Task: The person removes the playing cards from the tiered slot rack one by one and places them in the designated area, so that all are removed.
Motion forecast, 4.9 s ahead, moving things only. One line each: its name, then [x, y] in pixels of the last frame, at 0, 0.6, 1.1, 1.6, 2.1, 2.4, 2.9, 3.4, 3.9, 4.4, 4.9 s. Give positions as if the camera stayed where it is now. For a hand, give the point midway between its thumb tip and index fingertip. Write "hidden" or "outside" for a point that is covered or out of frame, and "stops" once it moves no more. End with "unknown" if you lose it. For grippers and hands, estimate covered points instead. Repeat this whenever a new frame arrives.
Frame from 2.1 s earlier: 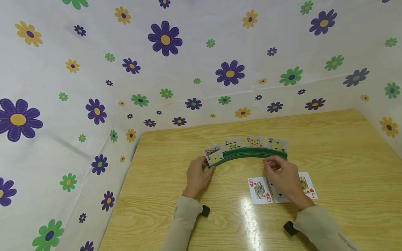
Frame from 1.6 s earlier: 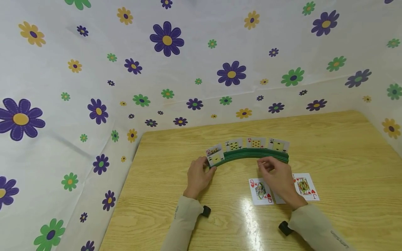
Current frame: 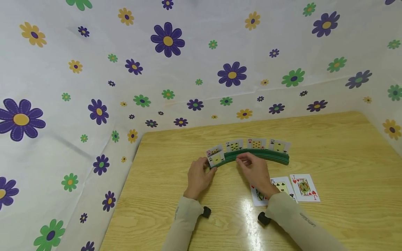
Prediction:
ace of clubs playing card: [216, 159] [216, 159] [216, 159] [216, 159] [216, 160] [216, 160] [218, 160] [225, 160] [231, 160] [236, 161] [240, 161]
right hand: [236, 158] [228, 155] [224, 154] [222, 155] [223, 156] [223, 156] [226, 157] [232, 158] [239, 159] [244, 159] [248, 160]

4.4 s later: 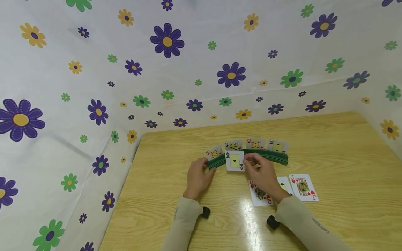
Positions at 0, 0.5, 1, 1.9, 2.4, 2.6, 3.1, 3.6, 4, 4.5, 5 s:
ace of clubs playing card: [235, 161] [239, 161] [248, 162] [262, 167] [274, 171] [277, 171] [285, 175] [293, 177] [305, 179] [314, 181] [323, 182]
right hand: [243, 159] [248, 160] [256, 160] [270, 165] [282, 169] [285, 169] [293, 171] [301, 173] [313, 176] [322, 177] [333, 178]

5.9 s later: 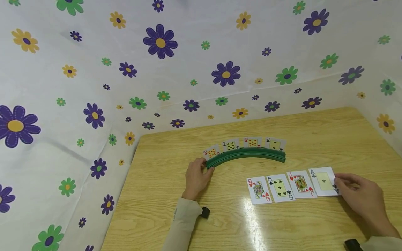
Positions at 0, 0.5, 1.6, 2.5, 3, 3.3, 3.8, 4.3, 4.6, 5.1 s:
two of spades playing card: [275, 144] [275, 144] [275, 144] [275, 144] [275, 144] [275, 144] [275, 144] [275, 144] [277, 142] [277, 153]
right hand: [335, 175] [332, 175] [330, 174] [307, 163] [298, 156] [294, 152] [285, 146] [284, 144] [286, 142] [286, 151]

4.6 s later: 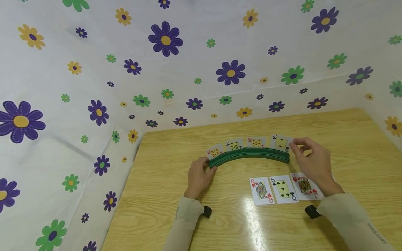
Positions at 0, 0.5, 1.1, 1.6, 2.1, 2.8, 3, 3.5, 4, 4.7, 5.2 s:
two of spades playing card: [281, 143] [281, 154] [279, 166] [279, 175] [280, 187] [275, 205] [274, 209] [270, 214] [269, 217] stops
right hand: [290, 143] [291, 152] [288, 163] [289, 168] [288, 178] [282, 194] [279, 197] [275, 201] [273, 204] [276, 185] [272, 168]

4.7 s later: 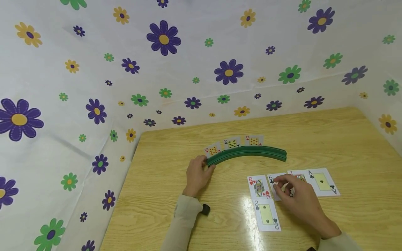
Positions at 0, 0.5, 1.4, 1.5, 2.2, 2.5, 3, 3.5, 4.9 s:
eight of diamonds playing card: [254, 141] [254, 141] [254, 141] [254, 141] [254, 142] [254, 142] [256, 143] [261, 148] [280, 179]
right hand: [273, 183] [269, 166] [266, 141] [265, 140] [261, 140] [262, 140] [265, 141] [269, 145] [288, 171]

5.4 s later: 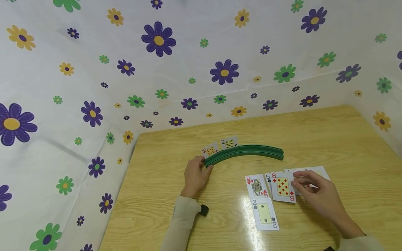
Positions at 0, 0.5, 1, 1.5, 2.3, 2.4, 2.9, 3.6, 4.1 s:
eight of diamonds playing card: [283, 187] [288, 200] [289, 207] [289, 210] [288, 211] [288, 211] [284, 210] stops
right hand: [291, 177] [293, 189] [294, 195] [293, 198] [292, 199] [292, 198] [280, 181] [252, 153] [242, 144]

